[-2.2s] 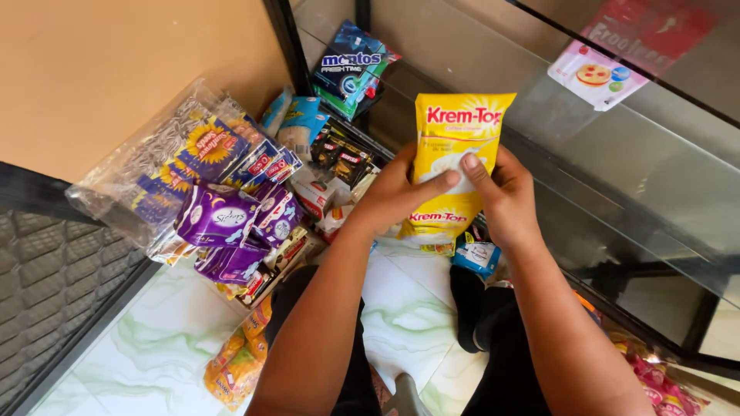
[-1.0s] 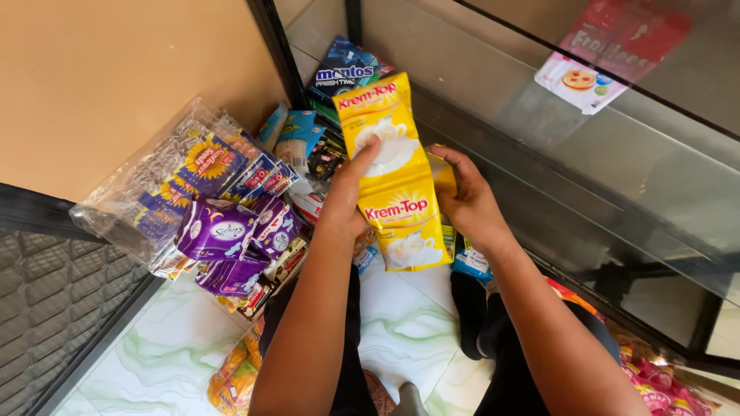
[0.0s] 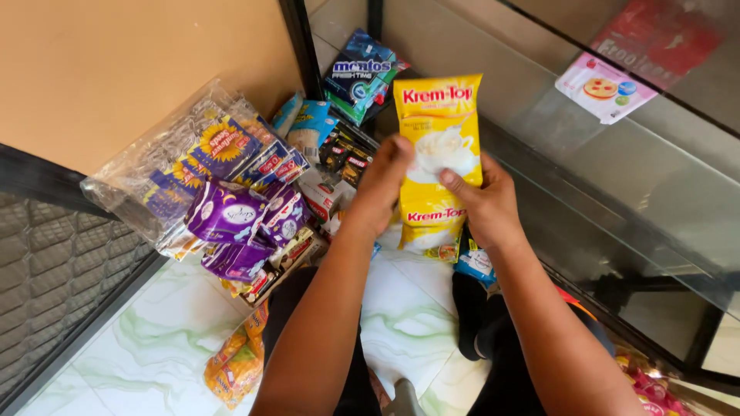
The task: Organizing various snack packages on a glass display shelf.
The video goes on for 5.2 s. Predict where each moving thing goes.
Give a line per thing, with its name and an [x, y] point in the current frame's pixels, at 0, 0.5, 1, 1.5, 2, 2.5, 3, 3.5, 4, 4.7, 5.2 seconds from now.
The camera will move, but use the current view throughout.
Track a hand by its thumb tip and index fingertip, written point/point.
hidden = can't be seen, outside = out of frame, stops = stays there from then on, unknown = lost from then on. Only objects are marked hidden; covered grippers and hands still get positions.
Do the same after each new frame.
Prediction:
yellow Krem-Top sachet bundle: [438, 165] [505, 132] [450, 176] [447, 154] [433, 184] [442, 183] [426, 208] [397, 183] [411, 182] outside outside
left hand: [402, 140]/[416, 144] [392, 161]/[444, 185] [367, 123]/[419, 117] [430, 204]/[416, 151] [431, 185]/[420, 154] [421, 171]/[415, 162] [409, 157]/[391, 141] [384, 138]/[372, 118] [380, 115]/[367, 96] [730, 233]/[714, 211] outside
right hand: [443, 173]/[446, 152] [516, 160]/[516, 127] [474, 195]/[465, 172] [469, 127]/[462, 119] [467, 134]/[445, 148] [455, 160]/[442, 155] [429, 185]/[416, 187] [421, 214]/[410, 194] [449, 225]/[436, 216] outside/[695, 352] outside

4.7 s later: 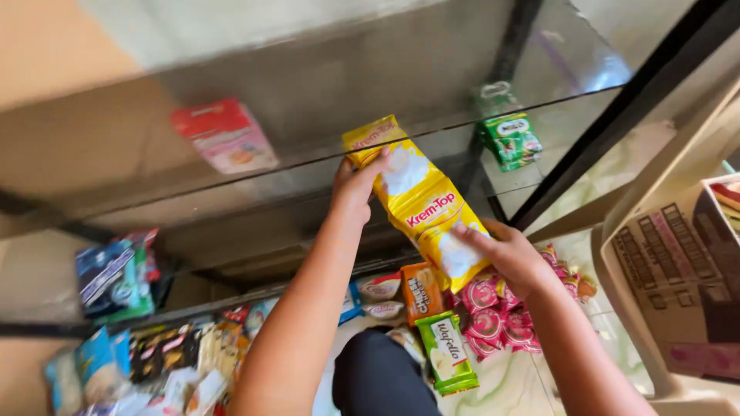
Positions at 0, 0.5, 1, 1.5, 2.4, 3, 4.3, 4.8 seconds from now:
yellow Krem-Top sachet bundle: [419, 202] [474, 120] [473, 111] [468, 116] [459, 136] stops
red and cream Coffee-mate pouch: [379, 287] [379, 287] [379, 287] [379, 287] [379, 287] [386, 267] [394, 298] [412, 299]
left hand: [388, 156]/[379, 146] [447, 81]/[432, 78] [464, 110]/[442, 99] [472, 134]/[441, 123] [412, 238]/[416, 233] [372, 272]/[373, 255] [391, 350]/[391, 322] [390, 329]/[400, 317]
right hand: [458, 232]/[454, 233] [499, 143]/[509, 152] [486, 157]/[503, 156] [487, 163]/[513, 147] [455, 251]/[454, 239] [389, 260]/[386, 254] [410, 328]/[394, 331] [422, 314]/[409, 319]

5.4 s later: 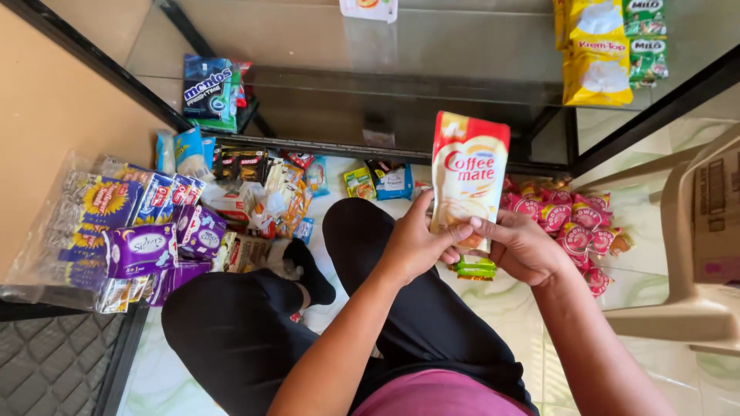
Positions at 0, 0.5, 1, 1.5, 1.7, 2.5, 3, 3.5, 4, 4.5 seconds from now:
red and cream Coffee-mate pouch: [468, 181] [500, 193] [507, 147] [531, 11] outside outside hidden hidden hidden outside
red and cream Coffee-mate pouch: [435, 180] [435, 180] [435, 180] [435, 180] [435, 180] [435, 180] [435, 180] [433, 200] [443, 179] [479, 190]
left hand: [469, 230]/[448, 198] [480, 231]/[465, 209] [474, 178]/[473, 164] [499, 43]/[494, 40] [498, 21]/outside [503, 10]/outside [501, 61]/[510, 53] [422, 196]/[426, 190] [423, 177]/[430, 177] [466, 174]/[445, 173]
right hand: [476, 221]/[461, 219] [480, 241]/[478, 221] [488, 182]/[497, 172] [516, 52]/[533, 42] [537, 23]/[547, 12] [551, 13]/[555, 0] unknown

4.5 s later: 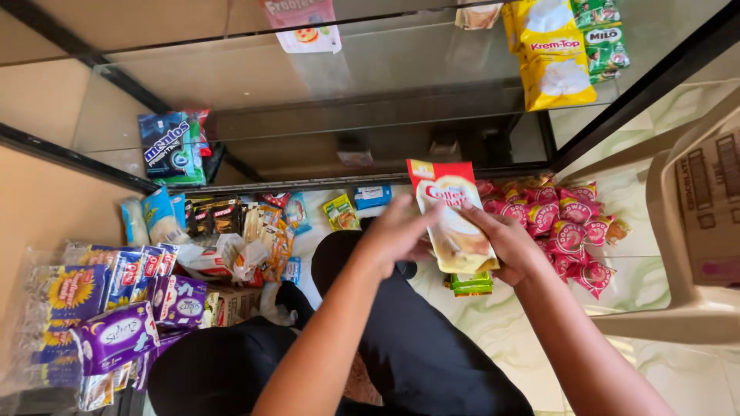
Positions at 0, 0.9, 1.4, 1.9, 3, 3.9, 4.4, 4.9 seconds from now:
red and cream Coffee-mate pouch: [452, 215] [493, 200] [475, 51] outside hidden hidden [472, 16] [472, 16]
red and cream Coffee-mate pouch: [424, 248] [424, 248] [424, 248] [424, 248] [424, 248] [429, 222] [418, 167] [441, 175]
left hand: [436, 202]/[418, 197] [460, 244]/[448, 224] [451, 94]/[442, 79] [475, 24]/outside [446, 78]/[447, 64] [418, 236]/[422, 182] [423, 184]/[417, 181] [449, 218]/[437, 186]
right hand: [465, 208]/[451, 218] [483, 235]/[474, 222] [473, 86]/[474, 76] [477, 2]/[483, 1] [464, 54]/[470, 56] [446, 227]/[444, 221] [445, 196]/[443, 174] [455, 216]/[447, 205]

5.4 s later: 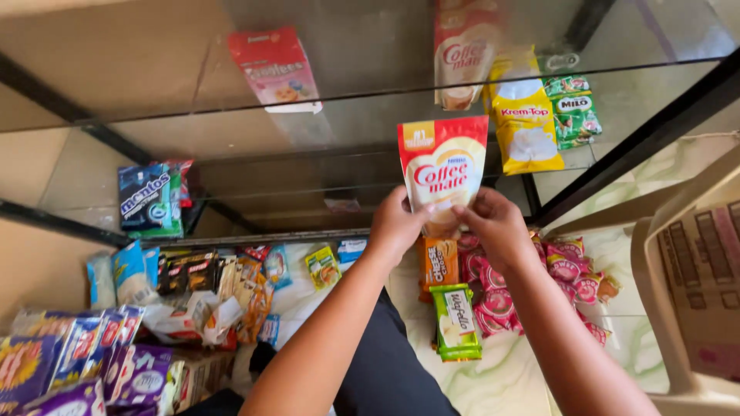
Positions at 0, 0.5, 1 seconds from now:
red and cream Coffee-mate pouch: [443, 173] [458, 78] [460, 68]
left hand: [434, 207]/[425, 195] [441, 109]/[429, 97] [445, 110]/[441, 91]
right hand: [455, 208]/[455, 195] [459, 109]/[466, 98] [464, 97]/[475, 80]

